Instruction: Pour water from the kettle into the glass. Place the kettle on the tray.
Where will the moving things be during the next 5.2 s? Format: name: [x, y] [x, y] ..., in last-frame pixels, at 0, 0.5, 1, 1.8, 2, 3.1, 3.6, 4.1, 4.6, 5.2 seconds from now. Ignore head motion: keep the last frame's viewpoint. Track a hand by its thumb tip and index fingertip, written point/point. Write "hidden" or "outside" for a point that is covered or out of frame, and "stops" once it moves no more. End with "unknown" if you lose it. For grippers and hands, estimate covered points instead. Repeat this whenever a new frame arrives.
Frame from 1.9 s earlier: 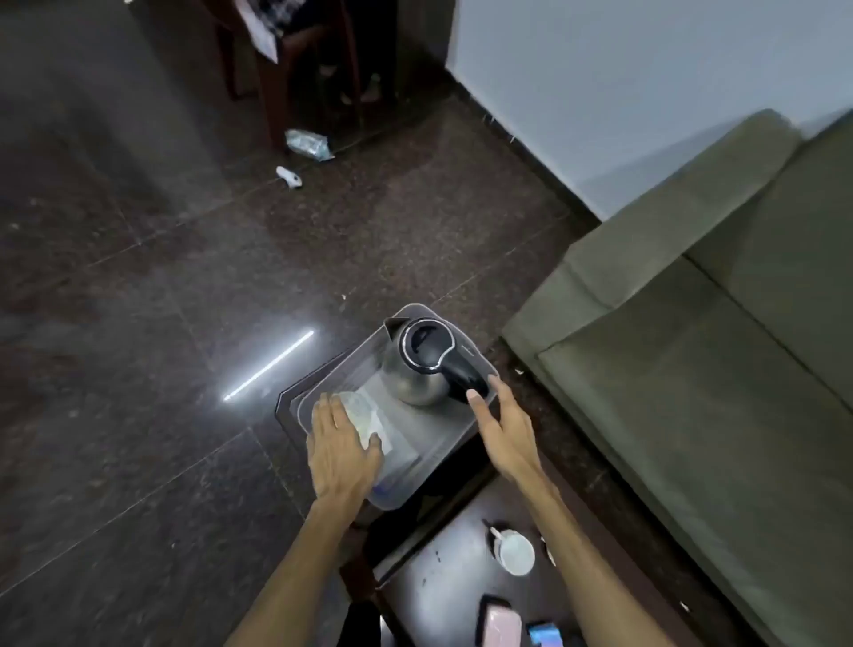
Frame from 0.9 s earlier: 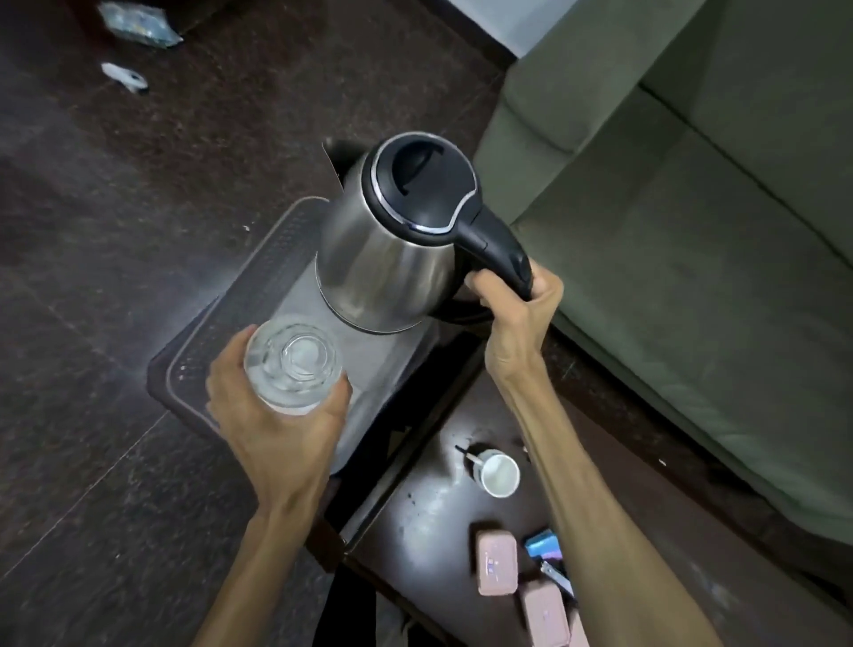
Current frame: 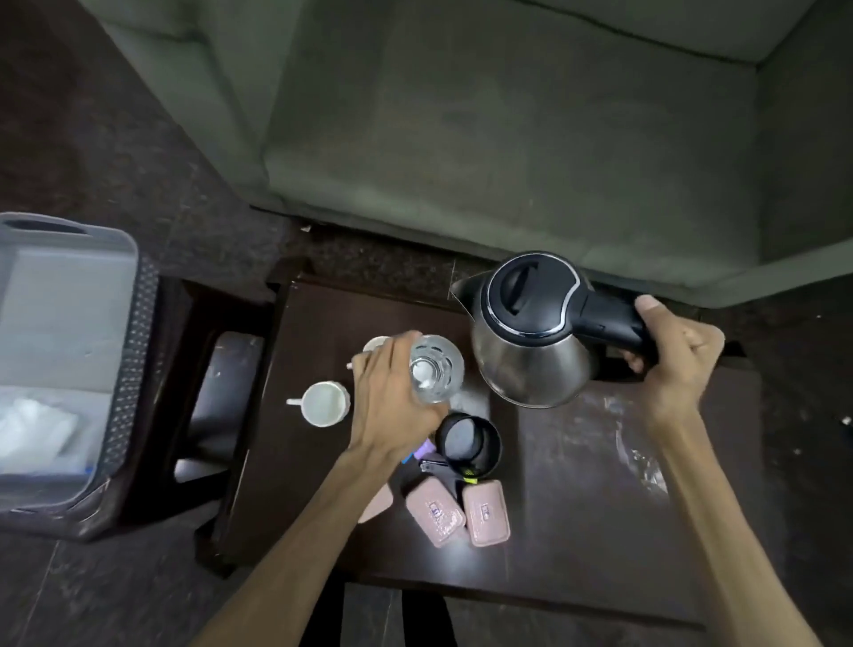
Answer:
steel kettle with black handle: [536, 331] [568, 358] [566, 370] [576, 373] [578, 376] [579, 381] [576, 381] [572, 385] [546, 368] [166, 255]
clear drinking glass: [433, 367] [464, 349] [457, 350] stops
left hand: [441, 399]/[420, 342] [473, 374]/[457, 326] [466, 378]/[444, 322] [465, 379]/[435, 333] [465, 378]/[436, 334] [463, 379]/[435, 333] [463, 377]/[435, 334] [463, 379]/[435, 333] [453, 370]/[431, 332] [58, 295]/[96, 288]
right hand: [636, 297]/[648, 365] [595, 317]/[631, 365] [559, 316]/[618, 351] [561, 319]/[619, 354] [564, 322]/[613, 356] [566, 326]/[630, 359] [566, 329]/[633, 362] [573, 334]/[628, 373] [628, 322]/[640, 384] [224, 182]/[236, 262]

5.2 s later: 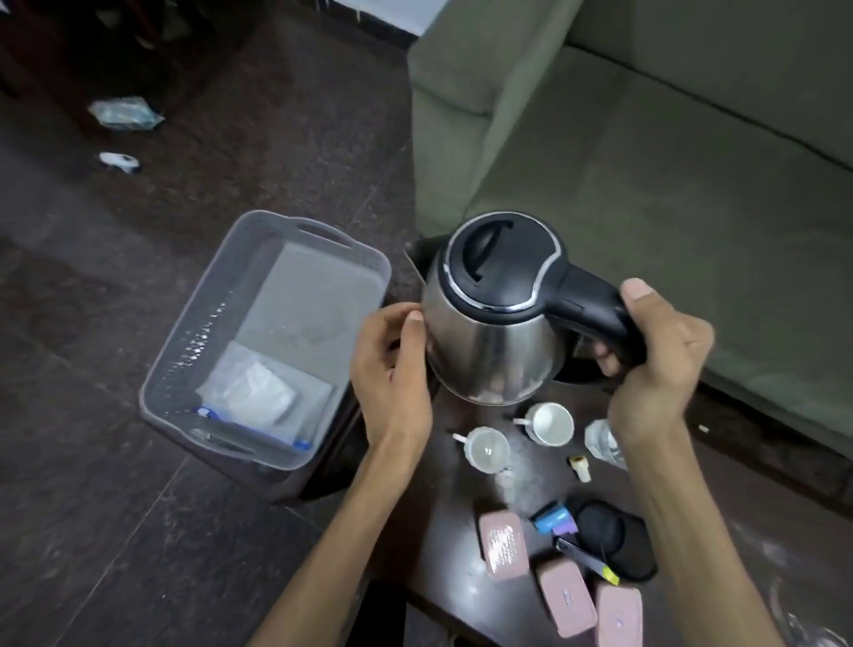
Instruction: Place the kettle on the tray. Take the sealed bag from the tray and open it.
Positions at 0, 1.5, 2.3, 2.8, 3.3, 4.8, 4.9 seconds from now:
steel kettle with black handle: [496, 310] [288, 277] stops
clear zip bag with blue seal: [264, 398] [255, 388] [439, 422] [537, 500] [597, 554] [646, 578] [657, 585]
left hand: [409, 319]/[419, 316] [206, 406]/[213, 388] [435, 413]/[449, 424] [596, 489]/[567, 504] [675, 586]/[677, 593] [650, 597]/[655, 613] [627, 574]/[623, 581]
right hand: [625, 284]/[604, 347] [249, 386]/[285, 358] [483, 431]/[472, 438] [729, 571]/[731, 571] [692, 566]/[685, 576] [655, 592]/[673, 639] [667, 616]/outside

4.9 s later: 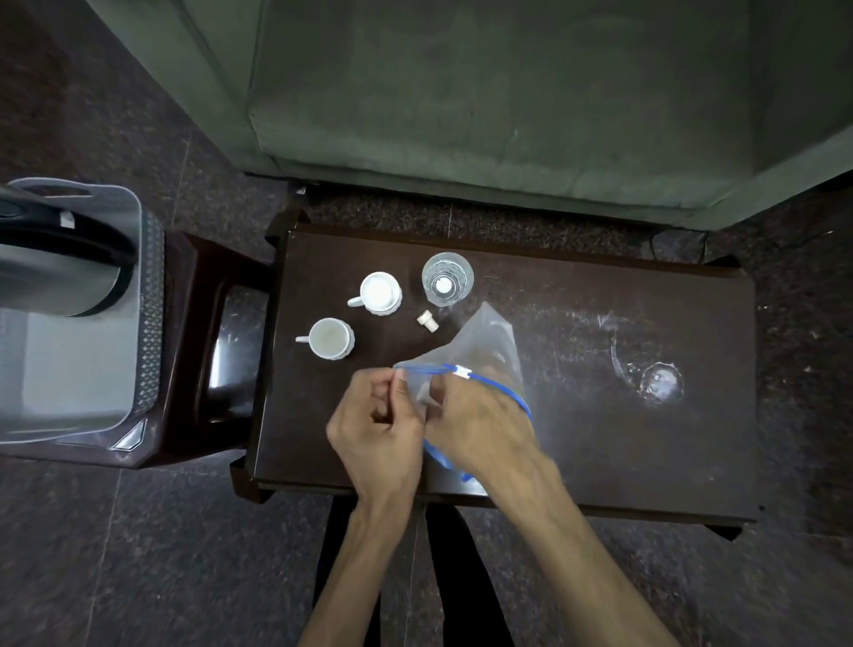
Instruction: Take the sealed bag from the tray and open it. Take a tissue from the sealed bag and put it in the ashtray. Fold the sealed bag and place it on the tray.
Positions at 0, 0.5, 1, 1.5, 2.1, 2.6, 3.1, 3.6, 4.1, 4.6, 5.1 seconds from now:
clear zip bag with blue seal: [473, 380] [387, 373] [354, 393] [361, 399] [354, 403] [355, 405] [357, 392] [290, 378] [231, 354] [154, 352] [90, 361]
white tissue: hidden [416, 406] [472, 361] [487, 343] [469, 361] [478, 358] [462, 361] [470, 362] stops
left hand: [395, 373]/[398, 381] [350, 374]/[353, 376] [314, 373]/[316, 380] [325, 377]/[326, 384] [321, 378]/[319, 386] [320, 377]/[318, 386] [325, 366]/[322, 375] [192, 360]/[260, 348] [194, 392]/[200, 386] [84, 358]/[94, 350] [30, 381]/outside
right hand: [429, 390]/[438, 414] [405, 398]/[413, 387] [496, 361]/[488, 351] [480, 359]/[476, 354] [474, 359]/[475, 354] [478, 361]/[476, 347] [440, 363]/[431, 328] [337, 356]/[336, 362] [292, 332]/[304, 314] [182, 333]/[192, 331] [139, 347]/[105, 282]

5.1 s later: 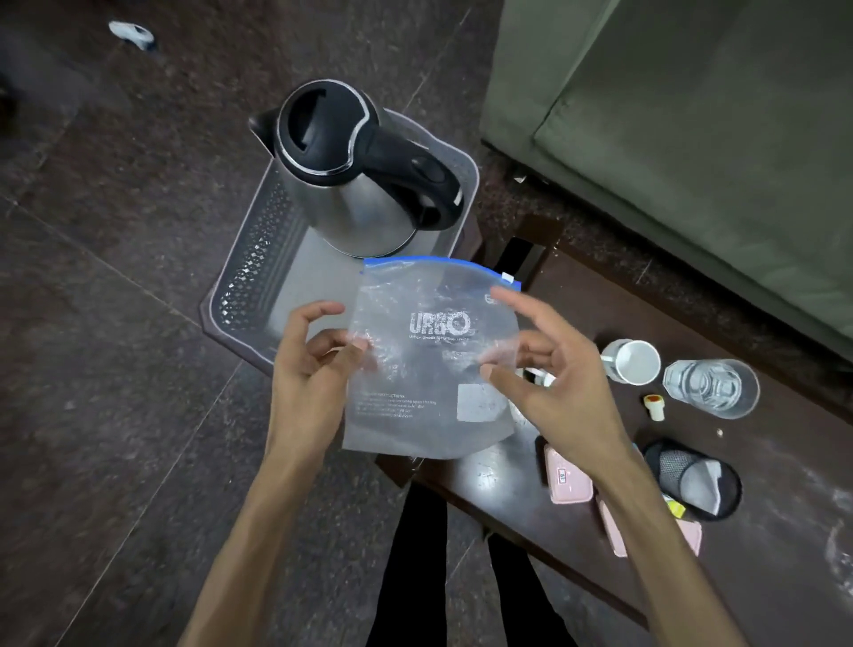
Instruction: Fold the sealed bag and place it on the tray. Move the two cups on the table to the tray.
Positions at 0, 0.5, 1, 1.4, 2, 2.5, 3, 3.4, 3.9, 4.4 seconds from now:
clear zip bag with blue seal: [432, 358] [382, 365] [310, 322] [301, 316] [319, 319] stops
white cup: [562, 383] [562, 383] [562, 383] [562, 383] [562, 383] [562, 383] [563, 384] [551, 379] [483, 343] [256, 295]
white cup: [632, 362] [632, 362] [632, 362] [632, 362] [632, 362] [632, 362] [632, 362] [630, 359] [555, 313] [296, 251]
left hand: [361, 344]/[346, 312] [320, 330]/[329, 335] [269, 267]/[255, 234] [280, 326]/[282, 304] [295, 313]/[286, 283] [414, 373]/[423, 365] [571, 415]/[570, 390] [571, 398]/[557, 396] [501, 372]/[497, 363] [273, 315]/[270, 309]
right hand: [488, 369]/[496, 294] [433, 340]/[445, 337] [361, 311]/[378, 289] [318, 339]/[314, 314] [346, 341]/[341, 318] [475, 358]/[466, 350] [618, 390]/[605, 382] [618, 382]/[617, 369] [536, 347]/[539, 343] [300, 283]/[302, 280]

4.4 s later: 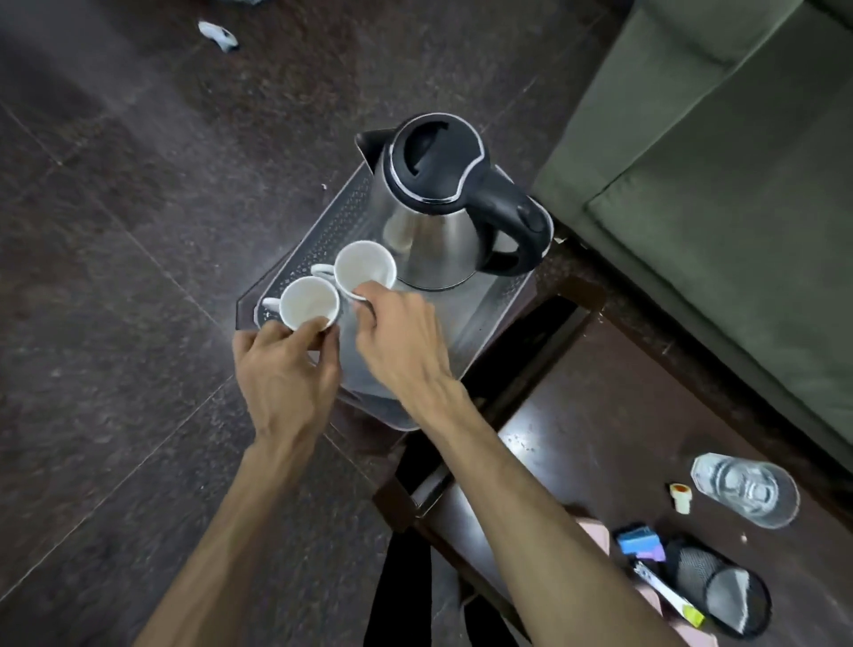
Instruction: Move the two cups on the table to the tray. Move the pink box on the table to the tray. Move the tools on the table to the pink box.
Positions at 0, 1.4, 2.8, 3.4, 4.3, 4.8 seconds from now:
small pink box: [593, 535] [589, 554] [386, 364] [402, 380] stops
small pink box: hidden hidden [426, 320] [426, 337] [434, 338] [434, 338]
small pink box: [696, 636] [696, 636] hidden hidden outside outside
left hand: [326, 329]/[323, 322] [577, 546]/[557, 523] [363, 381]/[341, 321] [385, 399]/[348, 387] [649, 615]/[643, 590] [650, 593]/[654, 562]
right hand: [363, 302]/[362, 299] [655, 568]/[649, 551] [455, 305]/[452, 299] [457, 348]/[446, 317] outside outside

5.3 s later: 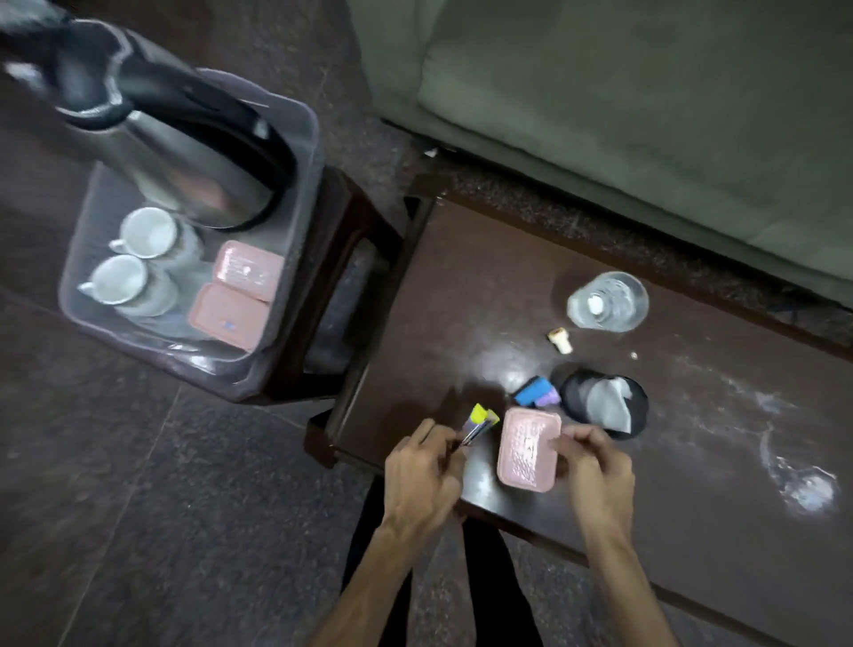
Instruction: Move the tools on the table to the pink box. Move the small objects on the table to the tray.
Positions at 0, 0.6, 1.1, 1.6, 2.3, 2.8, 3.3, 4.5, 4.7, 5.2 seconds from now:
small pink box: [529, 448] [199, 239] [182, 272] [176, 286] stops
metal nail clippers with yellow tips: [476, 424] [123, 275] [127, 276] [206, 280] [257, 292] stops
small blue stapler: [532, 391] [532, 391] [532, 391] [532, 391] [532, 391] [533, 390] [504, 375] [204, 317] stops
small purple plastic piece: [548, 398] [548, 398] [548, 398] [548, 398] [548, 398] [547, 397] [528, 388] [234, 315] stops
left hand: [460, 451]/[456, 447] [128, 316]/[120, 316] [121, 310]/[112, 306] [183, 306]/[190, 309] [270, 332]/[271, 314] [533, 408]/[532, 375] [506, 386]/[500, 373] [194, 309]/[193, 282] [189, 310]/[183, 291] [400, 339]/[408, 332]
right hand: [553, 447]/[551, 443] [216, 242]/[215, 223] [172, 270]/[184, 251] [227, 275]/[218, 248] [411, 344]/[400, 335] [537, 411]/[557, 393] [514, 391]/[525, 394] [219, 322]/[226, 294] [289, 304]/[287, 293] [520, 341]/[529, 326]

